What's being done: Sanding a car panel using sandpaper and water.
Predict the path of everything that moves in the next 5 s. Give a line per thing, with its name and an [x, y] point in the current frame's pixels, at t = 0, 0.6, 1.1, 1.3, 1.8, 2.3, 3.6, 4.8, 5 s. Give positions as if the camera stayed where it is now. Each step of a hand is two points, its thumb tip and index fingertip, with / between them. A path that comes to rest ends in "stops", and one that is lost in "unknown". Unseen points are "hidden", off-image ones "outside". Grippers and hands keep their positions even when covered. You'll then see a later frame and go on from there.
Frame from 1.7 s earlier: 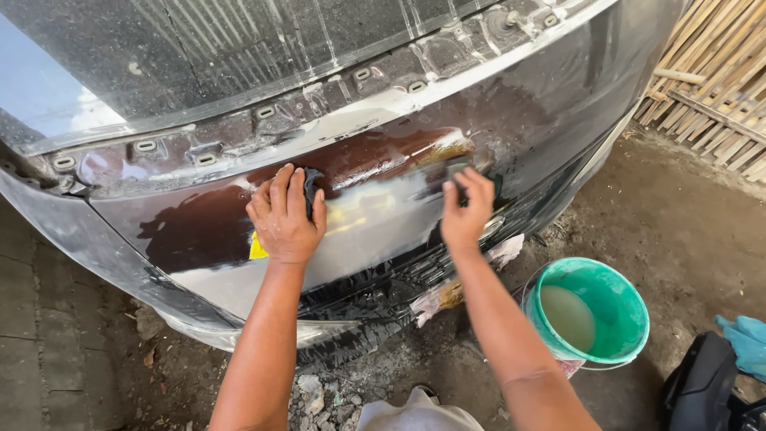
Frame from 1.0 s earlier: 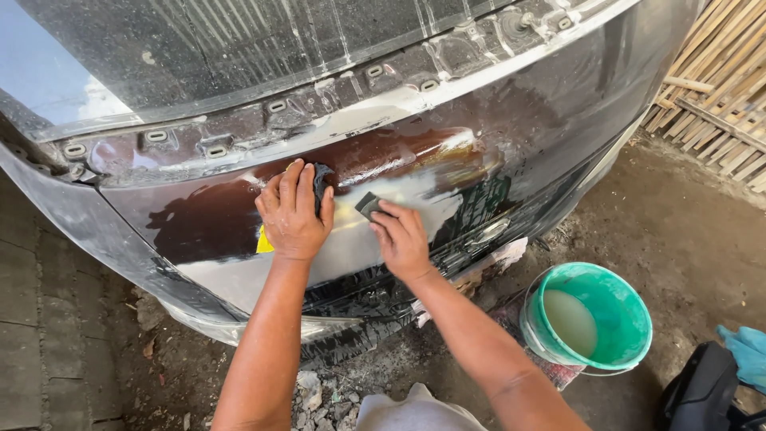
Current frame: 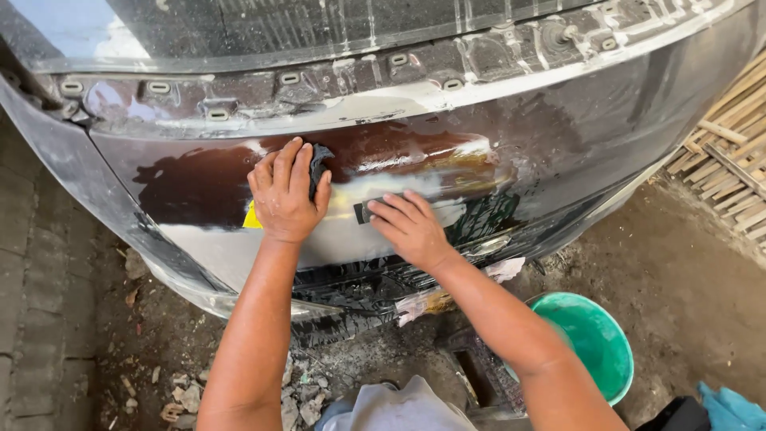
small dark sandpaper block: [370, 211] [386, 210] [354, 225] [452, 192] [398, 212] [344, 215] [395, 208] [398, 208] [439, 198]
yellow and dark gray cloth: [297, 182] [295, 180] [297, 184] [293, 185] [294, 187] [291, 188] [287, 193] stops
left hand: [325, 171]/[306, 145] [325, 171]/[304, 146] [323, 173]/[302, 149] [321, 173]/[299, 151] [321, 174]/[299, 149] [319, 175]/[296, 151] [317, 182]/[293, 156] stops
right hand: [398, 225]/[380, 219] [406, 220]/[388, 218] [379, 238]/[366, 232] [468, 205]/[455, 200] [416, 223]/[402, 218] [364, 231]/[351, 225] [417, 218]/[399, 214] [415, 216]/[402, 214] [457, 210]/[443, 205]

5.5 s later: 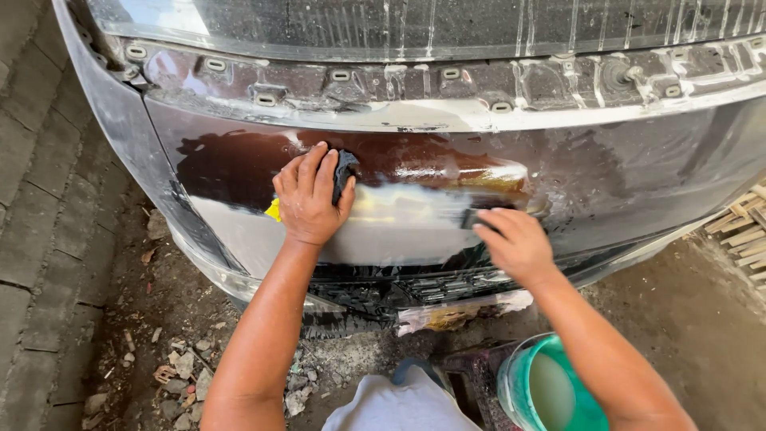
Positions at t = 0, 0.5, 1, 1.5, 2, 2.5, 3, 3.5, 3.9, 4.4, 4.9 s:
small dark sandpaper block: [476, 219] [435, 221] [397, 224] [397, 224] [427, 222] [452, 224] [472, 211] [469, 206] [362, 211] [375, 191] [417, 188]
right hand: [490, 234]/[478, 228] [454, 235]/[438, 228] [419, 240]/[402, 231] [418, 241]/[401, 231] [440, 236]/[427, 229] [465, 238]/[451, 230] [481, 225]/[471, 217] [475, 218]/[468, 214] [384, 227]/[373, 219] [389, 204]/[382, 201] [428, 203]/[418, 199]

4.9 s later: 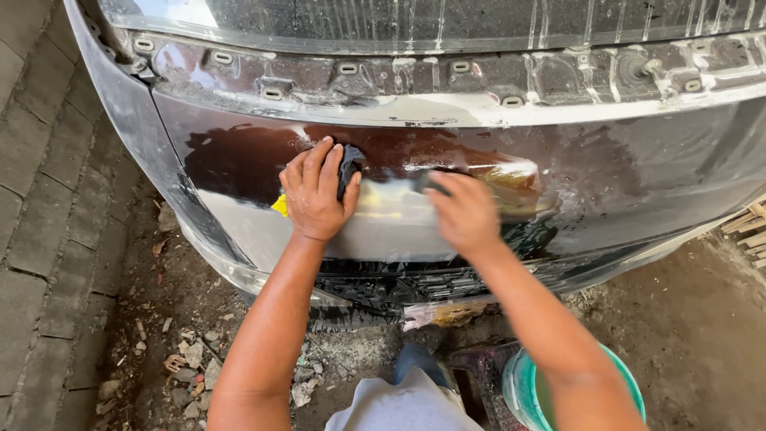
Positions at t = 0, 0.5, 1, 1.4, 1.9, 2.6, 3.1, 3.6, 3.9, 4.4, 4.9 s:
small dark sandpaper block: [430, 182] [461, 179] [461, 173] [468, 168] [480, 169] [522, 214] [531, 242] [548, 277] [571, 293] [555, 309] [536, 311]
yellow and dark gray cloth: [330, 176] [329, 175] [328, 174] [328, 177] [328, 176] [446, 191] [358, 191] [535, 266] [551, 285] [540, 299] [537, 284]
left hand: [355, 172]/[337, 145] [355, 174]/[338, 146] [355, 172]/[337, 145] [355, 173]/[337, 146] [354, 174]/[337, 146] [496, 184]/[493, 144] [385, 194]/[362, 171] [536, 258]/[539, 245] [554, 276]/[557, 271] [544, 294]/[541, 287] [537, 291]/[532, 287]
right hand: [440, 197]/[430, 193] [460, 193]/[460, 187] [452, 189]/[454, 187] [466, 185]/[468, 181] [469, 189]/[469, 184] [522, 219]/[529, 213] [542, 246]/[545, 240] [563, 281]/[557, 272] [571, 298]/[577, 290] [545, 308]/[558, 302] [541, 304]/[551, 299]

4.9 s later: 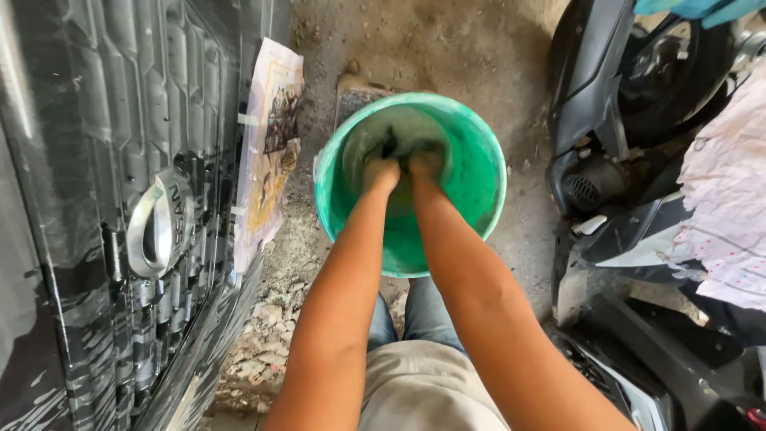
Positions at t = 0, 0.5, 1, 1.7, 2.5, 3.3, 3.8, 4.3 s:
small dark sandpaper block: [413, 160] [406, 156] [403, 160] [379, 172] [291, 135] [200, 133] [56, 239] outside
yellow and dark gray cloth: [387, 148] [369, 165] [376, 163] [356, 145] [328, 120] outside outside [63, 223]
left hand: [391, 158]/[386, 152] [374, 162]/[363, 153] [384, 159]/[382, 157] [384, 167]/[377, 162] [303, 130]/[298, 128] [202, 126]/[179, 115] [63, 224]/[39, 226] [15, 344]/outside
right hand: [414, 149]/[419, 135] [402, 155]/[416, 141] [398, 156]/[404, 147] [399, 215]/[401, 209] [331, 104]/[337, 105] [210, 9]/outside outside [127, 248]/[67, 245]

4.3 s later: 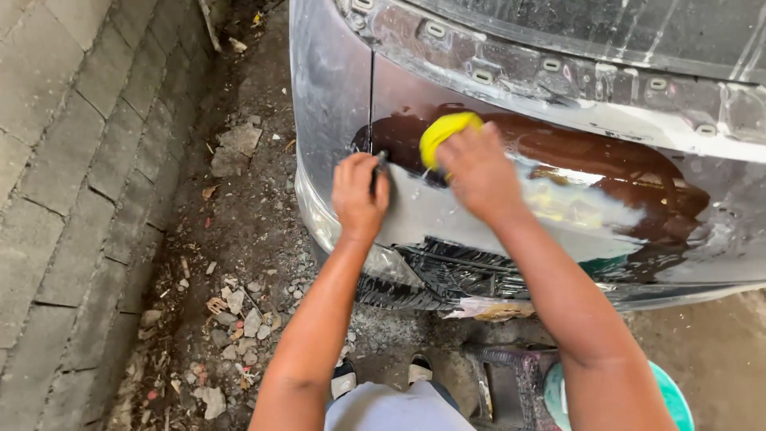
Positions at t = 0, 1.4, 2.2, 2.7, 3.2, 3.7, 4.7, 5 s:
small dark sandpaper block: [378, 169] [374, 199] [374, 188] [362, 194] [360, 192] [404, 191] [459, 205] [397, 192]
yellow and dark gray cloth: [449, 141] [463, 141] [457, 115] [450, 119] [452, 119] [452, 122] [452, 122] [394, 141]
left hand: [380, 174]/[373, 160] [386, 206]/[370, 195] [386, 196]/[368, 185] [377, 199]/[360, 189] [375, 195]/[354, 188] [414, 203]/[402, 188] [452, 217]/[450, 205] [407, 200]/[400, 194]
right hand: [452, 173]/[441, 151] [462, 175]/[449, 145] [456, 154]/[440, 124] [454, 155]/[435, 126] [454, 156]/[436, 126] [454, 155]/[438, 127] [436, 159]/[435, 129] [390, 166]/[381, 151]

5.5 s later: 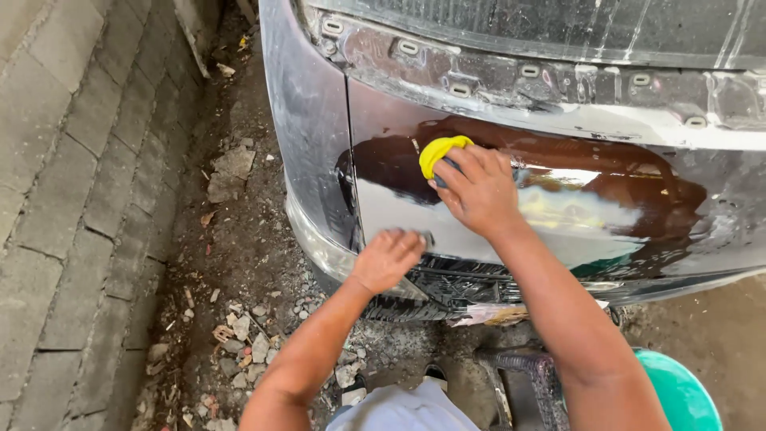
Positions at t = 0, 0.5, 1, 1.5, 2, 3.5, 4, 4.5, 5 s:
small dark sandpaper block: [420, 241] [403, 252] [388, 241] [386, 227] [396, 212] [377, 204] [377, 207] [387, 211] [385, 209]
yellow and dark gray cloth: [448, 162] [450, 169] [450, 163] [448, 176] [423, 180] [417, 176] stops
left hand: [403, 247]/[411, 229] [389, 255]/[408, 239] [375, 251]/[387, 238] [366, 242]/[386, 228] [379, 231]/[392, 212] [364, 226]/[376, 208] [362, 224]/[372, 207] [372, 231]/[385, 215] [374, 225]/[386, 208]
right hand: [436, 187]/[435, 168] [436, 187]/[440, 170] [435, 184]/[437, 168] [429, 188]/[434, 172] [417, 204]/[411, 185] [400, 190]/[398, 168] stops

